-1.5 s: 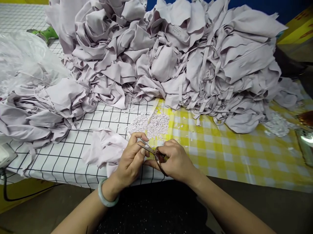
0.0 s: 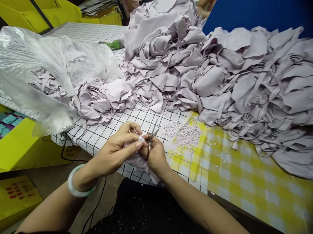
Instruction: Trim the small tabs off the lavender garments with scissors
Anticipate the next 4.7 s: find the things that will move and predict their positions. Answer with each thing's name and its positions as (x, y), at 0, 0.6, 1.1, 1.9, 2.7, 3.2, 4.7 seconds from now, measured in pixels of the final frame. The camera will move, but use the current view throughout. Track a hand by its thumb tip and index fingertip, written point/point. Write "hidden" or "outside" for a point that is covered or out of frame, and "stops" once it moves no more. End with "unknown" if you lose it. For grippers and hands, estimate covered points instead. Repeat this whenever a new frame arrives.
metal scissors: (151, 136) (176, 152) (178, 154) (203, 162) hidden (197, 118) (165, 146)
lavender garment: (143, 159) (147, 151) (149, 150) (156, 163) outside (278, 72) (278, 72)
left hand: (142, 143)/(146, 149) (166, 141)/(171, 152) (172, 145)/(174, 157) (164, 139)/(165, 148) outside/(310, 39) (118, 101)/(119, 95) (114, 140)/(120, 140)
right hand: (135, 144)/(141, 140) (163, 160)/(178, 160) (166, 161)/(184, 165) (184, 162)/(194, 161) outside (189, 121)/(197, 115) (160, 149)/(163, 142)

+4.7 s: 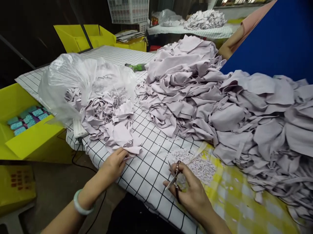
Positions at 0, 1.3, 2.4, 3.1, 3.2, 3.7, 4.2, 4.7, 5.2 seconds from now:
metal scissors: (175, 178) (154, 174) (162, 157) (184, 186) (186, 187) (183, 192) (199, 183) (158, 178) (169, 174)
lavender garment: (123, 136) (134, 178) (137, 183) (159, 186) (163, 188) (163, 188) (165, 190) (136, 152) (137, 155)
left hand: (123, 156)/(128, 157) (133, 161)/(138, 164) (141, 172)/(145, 181) (170, 172)/(172, 185) (174, 175)/(174, 189) (179, 180)/(178, 194) (175, 167)/(173, 182) (120, 90)/(131, 97) (127, 161)/(124, 162)
right hand: (168, 179)/(173, 172) (138, 178)/(148, 170) (142, 169)/(145, 164) (170, 194)/(181, 192) (172, 195)/(184, 196) (171, 200)/(191, 211) (176, 187)/(180, 178) (138, 194)/(144, 182) (152, 176)/(158, 171)

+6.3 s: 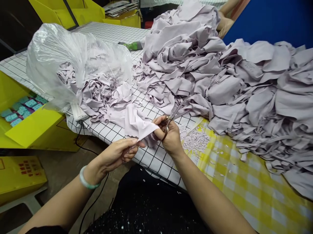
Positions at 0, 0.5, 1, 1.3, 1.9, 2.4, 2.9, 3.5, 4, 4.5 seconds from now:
metal scissors: (169, 121) (158, 145) (186, 161) (185, 160) (187, 162) (190, 164) (193, 165) (202, 166) outside (285, 139)
lavender garment: (139, 127) (141, 132) (159, 131) (160, 132) (162, 133) (165, 133) (166, 133) (148, 147) outside (311, 78)
left hand: (138, 140)/(142, 147) (154, 131)/(159, 139) (179, 142)/(180, 152) (183, 144)/(185, 155) (188, 149)/(187, 160) (191, 151)/(193, 162) (197, 152)/(199, 162) (146, 145)/(146, 144) unknown
right hand: (153, 128)/(158, 124) (144, 154)/(149, 149) (185, 171)/(190, 171) (178, 166)/(191, 172) (185, 169)/(194, 174) (187, 169)/(197, 176) (190, 166)/(199, 179) (183, 167)/(189, 163) outside (257, 137)/(256, 137)

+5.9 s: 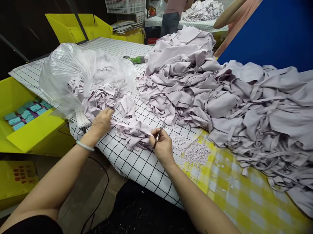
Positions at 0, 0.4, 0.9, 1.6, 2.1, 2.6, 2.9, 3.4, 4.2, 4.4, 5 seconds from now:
metal scissors: (158, 136) (175, 134) (170, 143) (166, 149) (182, 170) (189, 172) (191, 172) (194, 177) (210, 184) (200, 182) (183, 143)
lavender garment: (134, 133) (147, 142) (147, 151) (137, 137) (140, 139) (145, 140) (147, 139) (149, 140) (160, 169) (159, 171) (161, 165)
left hand: (109, 120)/(115, 117) (142, 144)/(144, 142) (147, 153)/(149, 148) (162, 161)/(161, 173) (171, 152)/(176, 161) (185, 160)/(188, 168) (187, 161)/(191, 169) (194, 164)/(195, 173) (124, 131)/(132, 122) (142, 134)/(151, 132) (152, 150)/(148, 157)
right hand: (148, 136)/(151, 134) (155, 137)/(158, 138) (153, 145)/(157, 150) (152, 156)/(152, 159) (169, 175)/(180, 179) (177, 177)/(193, 187) (179, 176)/(194, 187) (183, 178)/(202, 195) (185, 178)/(191, 180) (184, 176)/(188, 178) (165, 148)/(165, 144)

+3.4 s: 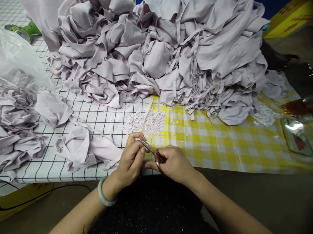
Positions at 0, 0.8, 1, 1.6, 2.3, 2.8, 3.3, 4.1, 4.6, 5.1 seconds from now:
metal scissors: (154, 153) (164, 155) (159, 156) (126, 132) (138, 155) (143, 157) (151, 153) (138, 178) outside (163, 120)
lavender garment: (89, 148) (128, 163) (130, 163) (123, 160) (120, 165) (115, 163) (117, 161) (122, 173) (217, 44) (197, 42)
lavender garment: hidden (45, 149) (36, 148) (36, 148) (36, 148) (36, 148) (36, 148) (36, 148) (36, 148) (36, 137)
left hand: (144, 147)/(149, 155) (61, 151)/(65, 134) (86, 141)/(96, 132) (83, 167)/(85, 177) (116, 151)/(124, 160) (127, 152)/(134, 159) (140, 148)/(143, 158) (117, 186)/(124, 176) (197, 68)/(199, 51) (50, 111)/(49, 114)
right hand: (142, 163)/(164, 166) (144, 163)/(151, 160) (145, 160)/(150, 157) (107, 150)/(111, 141) (126, 170)/(144, 164) (131, 170)/(152, 169) (142, 165)/(161, 168) (120, 195)/(122, 176) outside/(255, 13) (152, 131)/(163, 126)

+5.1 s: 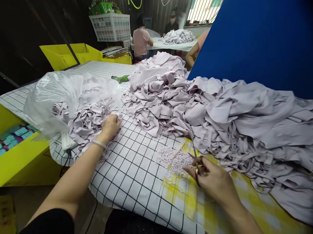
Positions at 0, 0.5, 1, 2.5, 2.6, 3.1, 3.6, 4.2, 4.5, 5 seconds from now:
metal scissors: (197, 161) (180, 178) (158, 177) (149, 170) (144, 169) (159, 165) (149, 177) (171, 183) (175, 184) (186, 186)
lavender garment: (105, 133) (130, 150) (132, 164) (134, 170) (133, 169) (136, 164) (136, 175) (145, 164) (148, 165) (154, 164)
left hand: (119, 121)/(119, 123) (134, 179)/(136, 183) (113, 144)/(117, 145) (132, 173)/(135, 176) (132, 175)/(135, 175) (144, 179)/(146, 185) (136, 159)/(141, 170) (162, 170)/(163, 184) (168, 173)/(170, 186) (180, 172)/(182, 184)
right hand: (183, 166)/(195, 167) (165, 181)/(173, 170) (147, 182)/(156, 174) (142, 172)/(139, 166) (142, 171)/(138, 168) (147, 164)/(152, 163) (133, 180)/(138, 177) (160, 193)/(177, 198) (163, 192)/(182, 200) (175, 189)/(193, 204)

